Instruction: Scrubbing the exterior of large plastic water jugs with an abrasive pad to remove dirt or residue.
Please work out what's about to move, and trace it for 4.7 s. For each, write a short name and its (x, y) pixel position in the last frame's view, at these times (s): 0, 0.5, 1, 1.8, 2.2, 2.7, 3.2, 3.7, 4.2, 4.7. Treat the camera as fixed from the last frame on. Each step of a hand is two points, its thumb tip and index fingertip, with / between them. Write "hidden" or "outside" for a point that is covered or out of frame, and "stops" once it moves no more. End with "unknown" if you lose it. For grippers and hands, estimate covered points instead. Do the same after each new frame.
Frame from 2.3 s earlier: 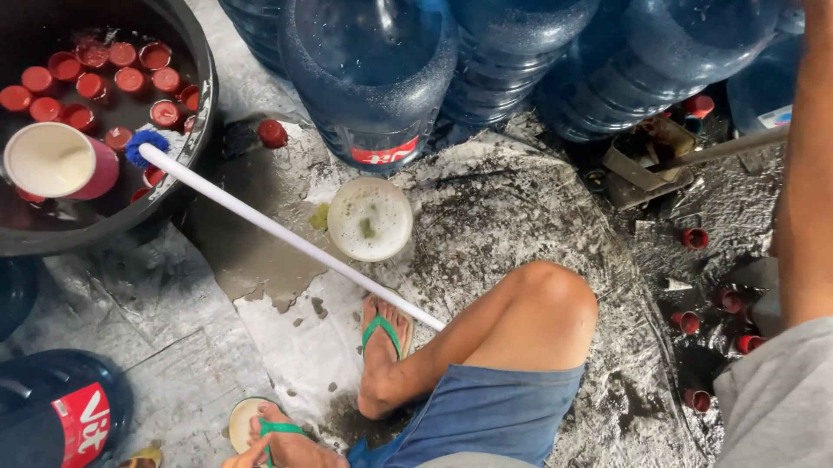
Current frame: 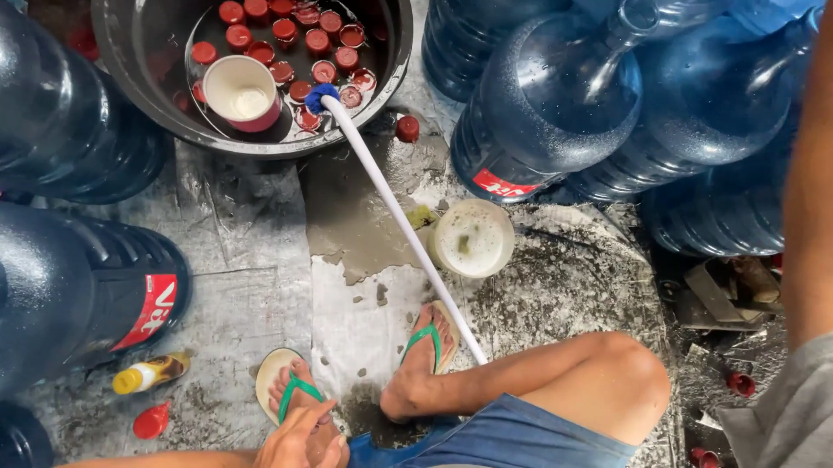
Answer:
large blue plastic water jug: hidden hidden hidden (251, 363) (257, 350) (244, 353) (220, 390) (235, 386) (231, 381) (220, 378)
small dark scrubbing pad: hidden hidden hidden hidden hidden hidden (430, 297) (342, 333) (292, 366) (273, 382)
left hand: (345, 430)/(339, 397) (346, 430)/(340, 391) (289, 367)/(236, 247) (225, 335)/(184, 327) (231, 316)/(201, 311) (233, 316)/(202, 303) (189, 336)/(142, 291) (205, 335)/(191, 332) (191, 334)/(178, 332) (185, 335)/(171, 332)

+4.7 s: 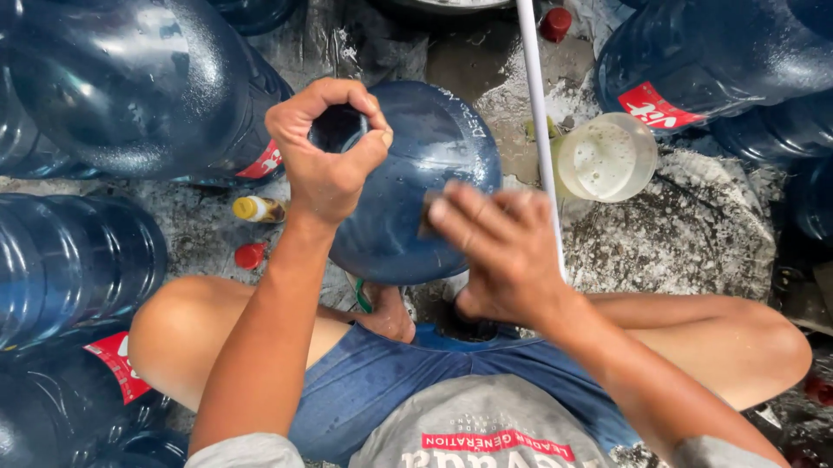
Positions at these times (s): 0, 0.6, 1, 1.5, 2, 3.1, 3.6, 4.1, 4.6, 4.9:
large blue plastic water jug: (409, 185) (393, 197) (392, 180) (395, 185) (385, 181) (384, 187) (378, 189) (385, 188) (389, 180) (385, 186)
small dark scrubbing pad: (436, 214) (430, 141) (479, 197) (480, 197) (415, 223) (461, 152) (425, 161) (478, 143) (430, 248) (462, 209)
left hand: (387, 130)/(379, 119) (393, 127)/(389, 118) (358, 112)/(347, 103) (356, 119)/(343, 106) (337, 121)/(318, 106) (338, 125)/(322, 108) (340, 131)/(323, 115) (337, 127)/(321, 111) (329, 126)/(311, 105) (322, 128)/(304, 110)
right hand: (466, 237)/(438, 201) (454, 162)/(436, 113) (470, 265)/(485, 202) (489, 223)/(493, 194) (455, 240)/(419, 218) (473, 187)/(452, 158) (453, 168)/(422, 141) (479, 173)/(478, 130) (459, 247)/(456, 233) (464, 224)/(478, 202)

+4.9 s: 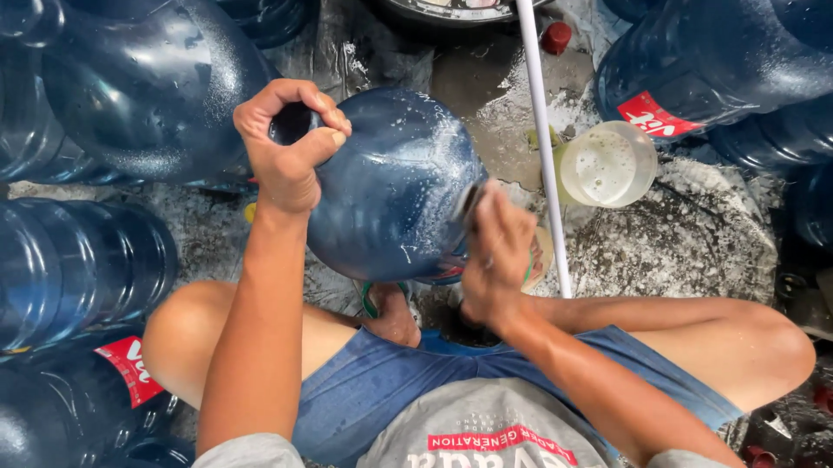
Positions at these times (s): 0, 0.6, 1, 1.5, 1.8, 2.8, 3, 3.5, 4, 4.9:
large blue plastic water jug: (398, 186) (389, 187) (385, 196) (388, 194) (384, 191) (399, 219) (393, 218) (385, 203) (389, 206) (384, 198)
small dark scrubbing pad: (470, 209) (488, 197) (439, 204) (401, 266) (428, 213) (392, 128) (402, 107) (444, 160) (432, 177) (443, 220)
left hand: (340, 130)/(325, 114) (339, 134)/(323, 116) (350, 137)/(337, 123) (351, 142)/(339, 130) (356, 141)/(338, 129) (369, 150)/(358, 137) (367, 152)/(358, 141) (347, 142)/(333, 129) (363, 144)/(351, 132) (348, 143)/(335, 128)
right hand: (472, 225)/(486, 202) (480, 223)/(491, 200) (453, 227)/(422, 201) (422, 279)/(387, 257) (442, 252)/(403, 215) (414, 138)/(383, 110) (421, 122)/(390, 91) (447, 179)/(417, 152) (445, 209)/(414, 178) (462, 245)/(436, 216)

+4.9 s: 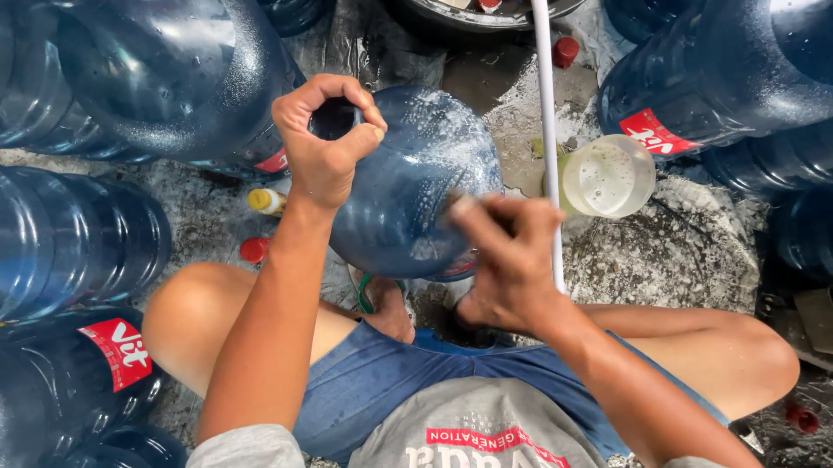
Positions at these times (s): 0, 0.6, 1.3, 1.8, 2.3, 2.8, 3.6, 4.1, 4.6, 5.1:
large blue plastic water jug: (413, 182) (415, 174) (412, 161) (414, 167) (417, 182) (427, 182) (419, 184) (423, 198) (437, 199) (432, 198)
small dark scrubbing pad: (466, 209) (452, 255) (437, 245) (459, 200) (500, 162) (489, 220) (498, 188) (472, 234) (512, 151) (464, 227)
left hand: (382, 125)/(372, 109) (351, 106)/(337, 88) (340, 88)/(326, 75) (353, 96)/(341, 85) (372, 125)/(359, 107) (381, 137)/(365, 105) (372, 104)/(349, 86) (389, 127)/(369, 105) (411, 124)/(394, 104) (412, 131)/(392, 114)
right hand: (481, 237)/(461, 205) (459, 258)/(458, 248) (451, 255)/(451, 239) (467, 217)/(450, 191) (502, 194)/(510, 157) (495, 237)/(488, 213) (497, 221)/(507, 193) (492, 234)/(474, 216) (513, 182)/(489, 145) (478, 241)/(450, 203)

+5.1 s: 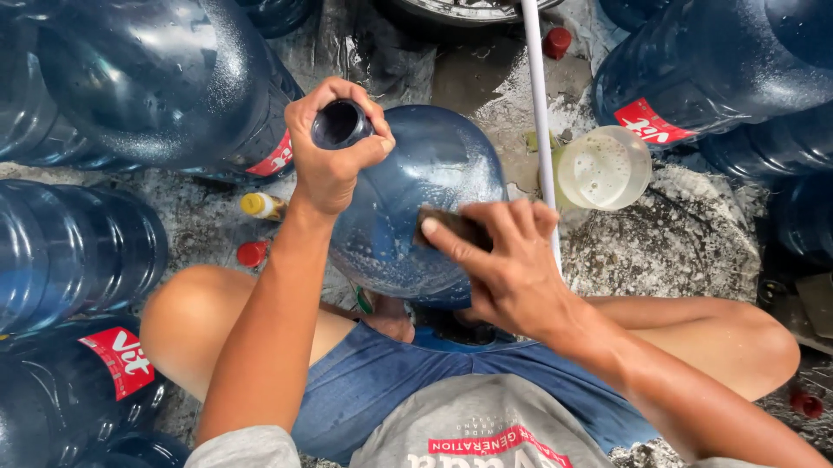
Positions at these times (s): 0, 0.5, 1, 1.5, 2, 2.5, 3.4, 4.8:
large blue plastic water jug: (416, 203) (422, 213) (413, 202) (413, 208) (417, 210) (421, 182) (423, 204) (422, 204)
small dark scrubbing pad: (450, 230) (485, 142) (492, 213) (462, 210) (498, 168) (459, 223) (488, 167) (474, 207)
left hand: (393, 136)/(371, 119) (400, 144)/(385, 124) (377, 118)/(359, 105) (378, 130)/(362, 117) (371, 135)/(355, 111) (388, 149)/(363, 121) (413, 176)/(395, 150) (405, 153)/(386, 132)
right hand: (466, 243)/(434, 207) (472, 162)/(465, 133) (492, 226)/(485, 225) (489, 226)/(471, 198) (501, 202)/(496, 165) (493, 226)/(479, 191) (501, 211)/(482, 169) (480, 253)/(466, 200)

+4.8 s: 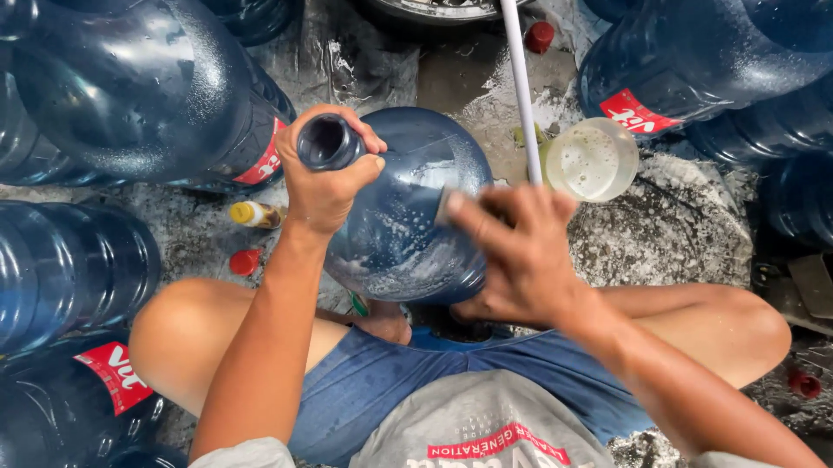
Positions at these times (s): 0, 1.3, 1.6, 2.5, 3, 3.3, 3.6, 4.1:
small dark scrubbing pad: (457, 209) (454, 269) (464, 249) (477, 185) (455, 210) (443, 222) (473, 214) (451, 270)
left hand: (387, 158)/(366, 138) (363, 143)/(341, 121) (357, 145)/(338, 123) (376, 195)/(358, 166) (376, 147)/(347, 127) (373, 150)/(350, 128) (361, 139)/(341, 119) (351, 141)/(331, 125)
right hand: (466, 255)/(449, 203) (463, 276)/(457, 262) (478, 254)/(474, 249) (489, 240)/(471, 192) (473, 231)/(448, 201) (466, 239)/(427, 203) (478, 242)/(475, 212) (469, 274)/(451, 264)

